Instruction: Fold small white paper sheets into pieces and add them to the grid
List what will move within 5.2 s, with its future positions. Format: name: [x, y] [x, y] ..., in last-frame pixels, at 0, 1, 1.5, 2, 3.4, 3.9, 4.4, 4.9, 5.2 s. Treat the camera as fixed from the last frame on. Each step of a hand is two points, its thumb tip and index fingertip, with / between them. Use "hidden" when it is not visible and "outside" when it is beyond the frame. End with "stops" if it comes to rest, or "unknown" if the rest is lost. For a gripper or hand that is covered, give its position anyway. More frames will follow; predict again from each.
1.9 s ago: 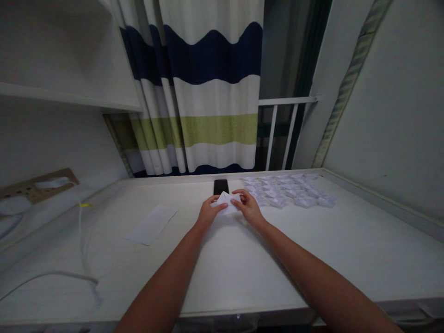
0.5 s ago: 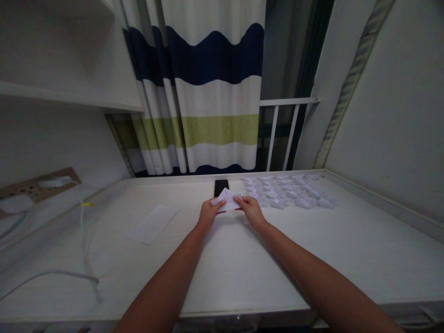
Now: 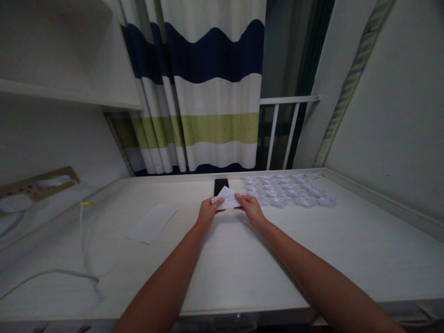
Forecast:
left hand: [225, 199]/[225, 199] [225, 197]/[221, 189] [223, 198]/[226, 193] stops

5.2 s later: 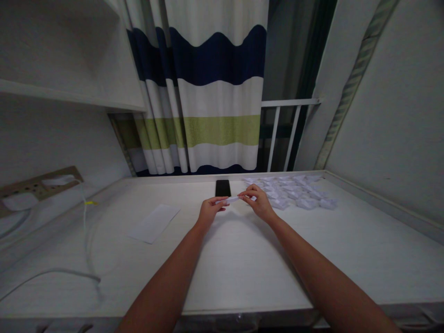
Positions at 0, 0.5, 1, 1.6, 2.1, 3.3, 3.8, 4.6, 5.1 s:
folded white paper: [232, 199] [232, 197] [232, 197] [232, 199] [232, 203] stops
right hand: [239, 196]/[237, 196] [241, 192]/[239, 192] [241, 192]/[240, 193] [241, 194]/[240, 195] [237, 201]/[236, 200] [235, 204]/[235, 204] stops

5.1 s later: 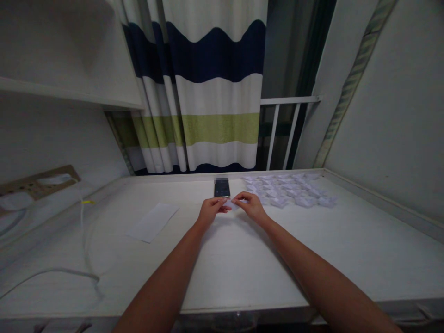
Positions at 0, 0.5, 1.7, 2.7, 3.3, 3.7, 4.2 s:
left hand: [228, 199]/[230, 200] [223, 196]/[226, 197] [233, 209]/[232, 207] [230, 203]/[226, 201] [231, 207]/[227, 200] stops

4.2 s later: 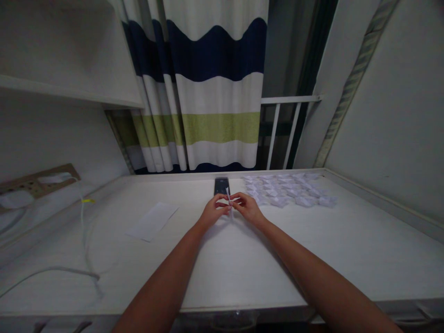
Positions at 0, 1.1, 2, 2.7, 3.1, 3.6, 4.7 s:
left hand: [232, 208]/[228, 201] [227, 205]/[224, 197] [221, 203]/[225, 195] [221, 200]/[226, 197] [226, 199]/[226, 198] [226, 202]/[222, 192] [233, 207]/[232, 203]

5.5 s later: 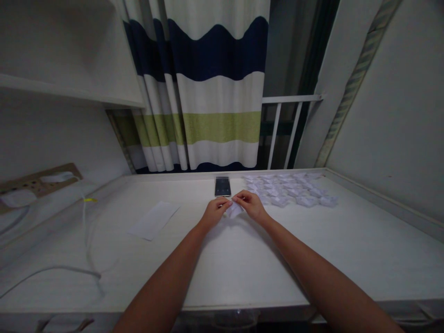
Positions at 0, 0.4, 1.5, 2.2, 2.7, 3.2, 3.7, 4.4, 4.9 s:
folded white paper: [234, 209] [235, 209] [228, 201] [229, 200] [230, 201] [229, 200] [229, 201] [230, 202] [233, 200]
left hand: [232, 203]/[233, 208] [234, 203]/[232, 211] [230, 200]/[230, 199] stops
right hand: [233, 199]/[234, 201] [233, 198]/[235, 202] [233, 198]/[236, 203] [232, 198]/[234, 201] [232, 200]/[234, 200] [232, 206]/[230, 198] [231, 208]/[229, 199] [231, 207]/[230, 199] [234, 203]/[235, 197]

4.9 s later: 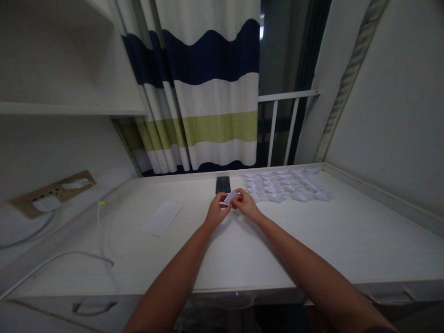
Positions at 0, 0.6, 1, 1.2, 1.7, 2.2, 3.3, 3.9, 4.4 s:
folded white paper: [231, 198] [230, 198] [226, 198] [225, 199] [226, 202] [228, 209] stops
left hand: [232, 206]/[230, 197] [230, 204]/[228, 198] [225, 201]/[224, 199] [225, 201]/[224, 199] [220, 198]/[224, 195] [229, 202]/[226, 199] stops
right hand: [232, 201]/[233, 196] [231, 198]/[232, 197] [230, 201]/[229, 199] [231, 202]/[229, 199] [236, 203]/[229, 199] [228, 206]/[231, 204] [231, 205]/[231, 205] [230, 206]/[229, 206] [229, 206]/[226, 204]

